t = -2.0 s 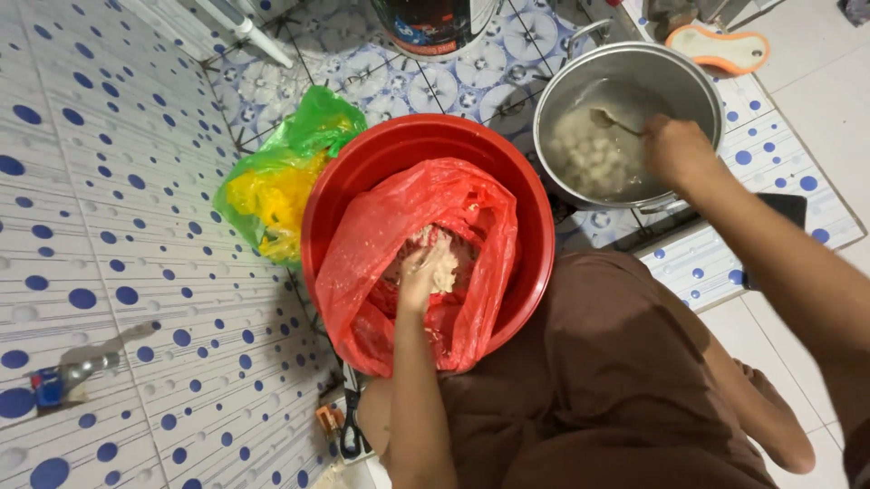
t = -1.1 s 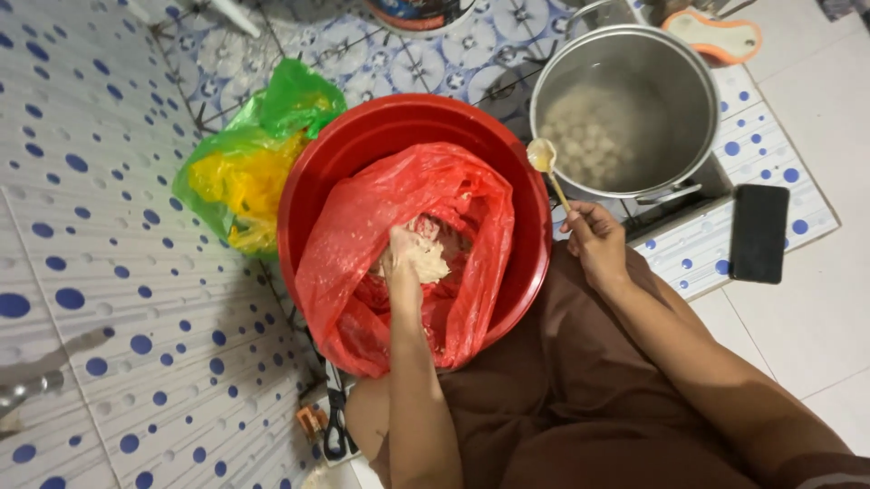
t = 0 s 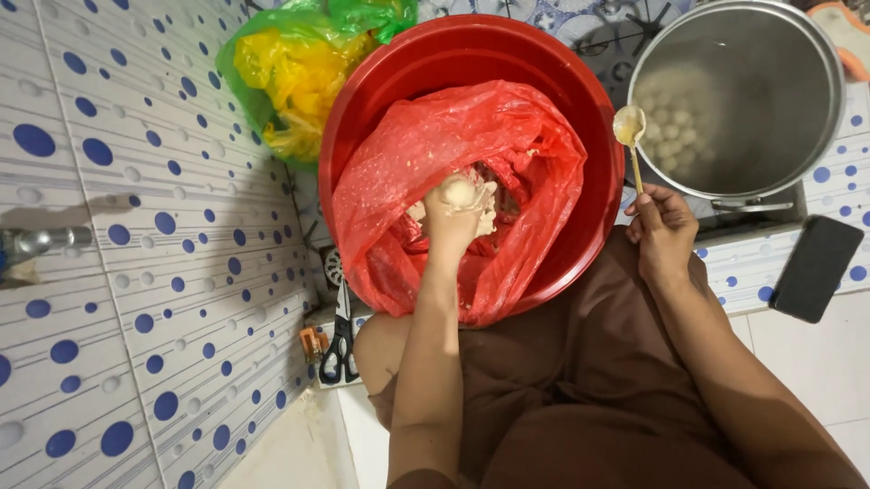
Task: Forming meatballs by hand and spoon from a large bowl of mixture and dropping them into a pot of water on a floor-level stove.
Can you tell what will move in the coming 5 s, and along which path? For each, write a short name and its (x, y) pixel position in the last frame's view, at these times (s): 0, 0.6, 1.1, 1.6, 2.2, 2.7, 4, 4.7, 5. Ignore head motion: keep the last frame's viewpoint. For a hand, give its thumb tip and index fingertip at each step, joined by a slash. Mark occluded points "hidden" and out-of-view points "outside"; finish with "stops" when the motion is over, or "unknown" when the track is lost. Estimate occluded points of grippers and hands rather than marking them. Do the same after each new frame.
gold metal spoon: (633, 149) (633, 149) (602, 153) (515, 182) (595, 172) (671, 115) (681, 130) (646, 156) (647, 155)
lump of pale meatball mixture: (468, 200) (458, 194) (469, 189) (484, 207) (493, 198) (469, 192) (479, 211) stops
pale round meatball: hidden hidden hidden (475, 190) (568, 149) hidden hidden hidden hidden
left hand: (489, 192)/(476, 191) (484, 186)/(467, 181) (500, 187)/(484, 169) (512, 185)/(491, 182) (504, 194)/(495, 196) (479, 214)/(473, 187) (503, 196)/(481, 192) (513, 200)/(489, 185) (494, 188)/(483, 185)
right hand: (643, 192)/(641, 185) (645, 192)/(642, 185) (632, 200)/(626, 190) (567, 221)/(555, 213) (640, 206)/(630, 200) (689, 140)/(686, 132) (678, 184)/(678, 171) (651, 197)/(650, 187) (654, 196)/(652, 187)

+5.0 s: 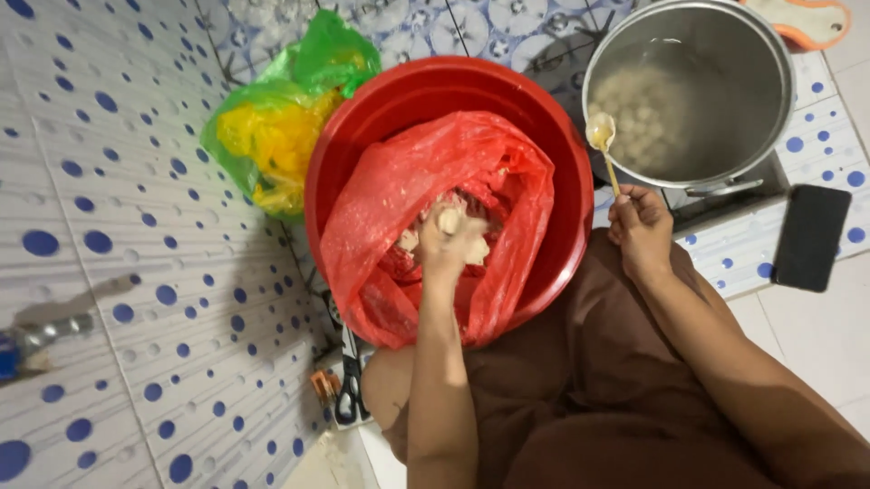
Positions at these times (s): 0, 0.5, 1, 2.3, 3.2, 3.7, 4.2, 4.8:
gold metal spoon: (606, 155) (607, 152) (607, 151) (489, 223) (665, 103) (688, 110) (634, 117) (600, 154)
lump of pale meatball mixture: (459, 232) (453, 231) (453, 225) (463, 232) (452, 216) (454, 221) (456, 223) (450, 234)
left hand: (464, 210)/(454, 209) (481, 211)/(461, 214) (484, 215)/(463, 209) (488, 212)/(480, 208) (469, 228)/(449, 206) (468, 236)/(458, 226) (464, 200)/(456, 194) (436, 211)/(437, 213)
right hand: (620, 192)/(618, 184) (621, 190)/(619, 183) (621, 191)/(619, 183) (532, 244)/(521, 241) (704, 124)/(692, 117) (727, 124)/(717, 118) (667, 158)/(659, 157) (618, 193)/(610, 184)

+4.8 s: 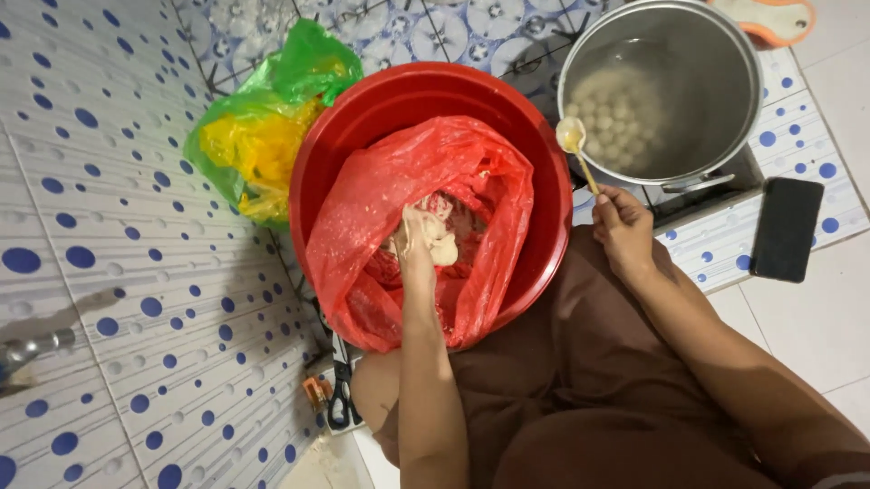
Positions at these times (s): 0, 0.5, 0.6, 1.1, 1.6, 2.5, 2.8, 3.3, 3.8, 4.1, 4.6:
gold metal spoon: (580, 158) (582, 157) (581, 155) (583, 155) (585, 155) (585, 155) (579, 155) (461, 213) (469, 234) (531, 195) (622, 126)
lump of pale meatball mixture: (436, 240) (432, 241) (431, 238) (432, 239) (432, 233) (429, 237) (431, 238) (444, 244) (451, 242) (460, 236) (454, 233)
pale round meatball: hidden hidden hidden hidden hidden hidden hidden (431, 232) (447, 226) (500, 178) (600, 136)
left hand: (422, 218)/(423, 220) (457, 217)/(440, 231) (466, 220)/(442, 228) (453, 224)/(435, 220) (456, 217)/(444, 213) (455, 224)/(438, 227) (441, 217)/(438, 223) (470, 224)/(448, 227) (469, 226)/(459, 222) (468, 231)/(464, 232) (462, 227)/(456, 231)
right hand: (600, 195)/(592, 186) (602, 195)/(593, 186) (602, 195)/(594, 185) (603, 195)/(596, 184) (605, 194)/(598, 184) (604, 194)/(598, 183) (603, 197)/(596, 186) (519, 240)/(500, 230) (511, 251)/(499, 250) (568, 223)/(564, 227) (643, 154)/(638, 145)

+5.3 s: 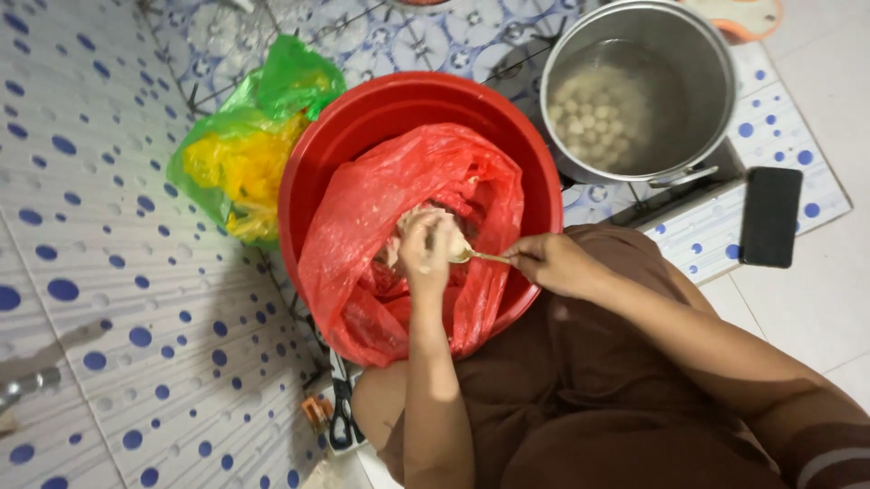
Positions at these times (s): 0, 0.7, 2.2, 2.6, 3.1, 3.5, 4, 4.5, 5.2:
gold metal spoon: (483, 255) (497, 222) (502, 205) (502, 206) (505, 202) (467, 215) (456, 238) (550, 158) (537, 158)
lump of pale meatball mixture: (443, 235) (427, 243) (427, 243) (427, 239) (426, 243) (434, 239) (455, 249) (450, 239) (436, 242)
pale round meatball: hidden hidden hidden hidden hidden hidden (438, 230) (523, 141) hidden
left hand: (452, 222)/(448, 214) (449, 217)/(433, 228) (446, 225)/(434, 238) (452, 221)/(438, 219) (442, 224)/(432, 236) (462, 226)/(439, 215) (468, 233)/(461, 223) (453, 224)/(452, 231) (450, 216)/(433, 236)
right hand: (513, 259)/(505, 262) (529, 244)/(516, 238) (531, 227)/(522, 221) (531, 228)/(521, 222) (538, 229)/(528, 221) (523, 241)/(506, 232) (498, 256)/(478, 248) (592, 186)/(577, 184) (583, 191)/(569, 175)

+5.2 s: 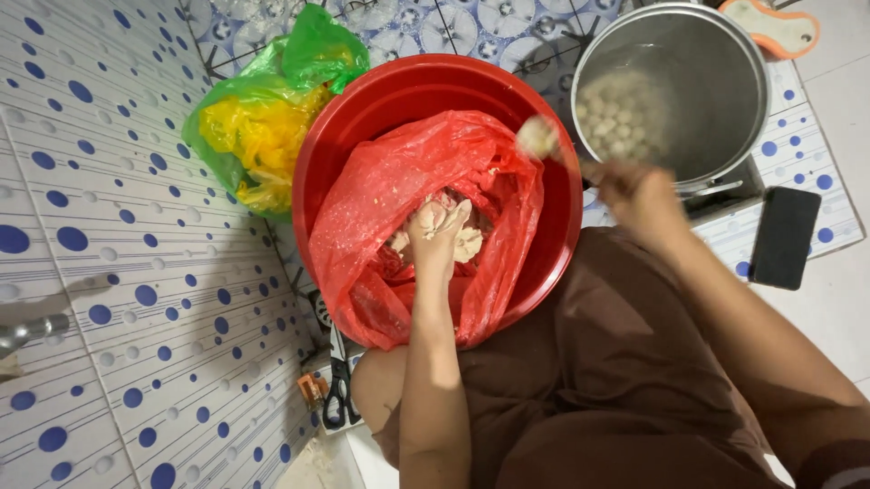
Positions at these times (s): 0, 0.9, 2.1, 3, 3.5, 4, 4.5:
gold metal spoon: (560, 153) (515, 242) (526, 192) (524, 194) (480, 213) (496, 238) (629, 129)
lump of pale meatball mixture: (450, 230) (442, 223) (464, 229) (448, 227) (464, 240) (458, 237) (452, 230)
pale round meatball: hidden hidden hidden hidden (449, 225) (468, 226) (610, 128)
left hand: (466, 204)/(447, 223) (449, 206)/(439, 208) (448, 208)/(462, 220) (477, 212)/(464, 208) (487, 221)/(473, 223) (468, 232)/(466, 231) (466, 225)/(460, 234)
right hand: (603, 191)/(590, 174) (551, 250)/(537, 247) (553, 222)/(542, 212) (555, 225)/(545, 212) (538, 242)/(520, 235) (542, 251)/(529, 247) (656, 143)/(650, 137)

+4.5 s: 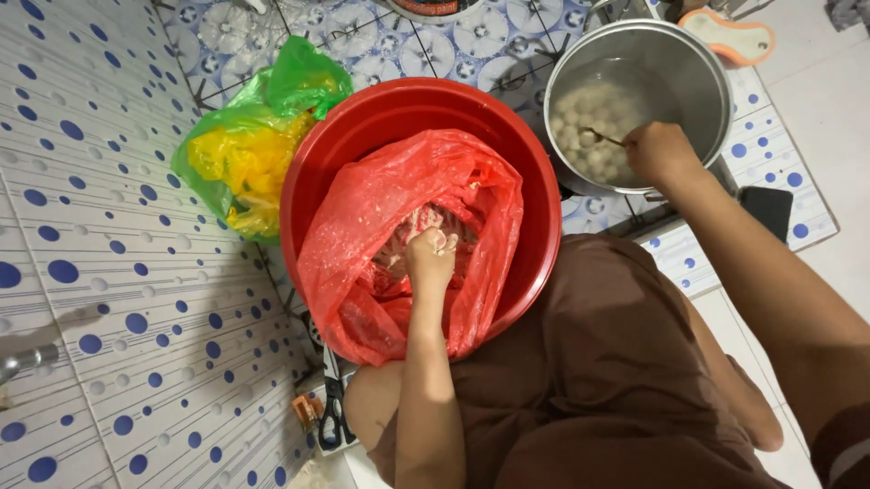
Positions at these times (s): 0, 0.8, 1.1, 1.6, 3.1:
gold metal spoon: (605, 137) (487, 265) (489, 252) (505, 228) (504, 200)
left hand: (453, 238)/(448, 246) (468, 245)/(458, 230) (451, 229)/(454, 233) (448, 227)/(434, 236) (466, 232)/(451, 240)
right hand: (631, 149)/(626, 144) (519, 266)/(506, 265) (521, 254)/(508, 253) (542, 244)/(532, 238) (534, 224)/(524, 214)

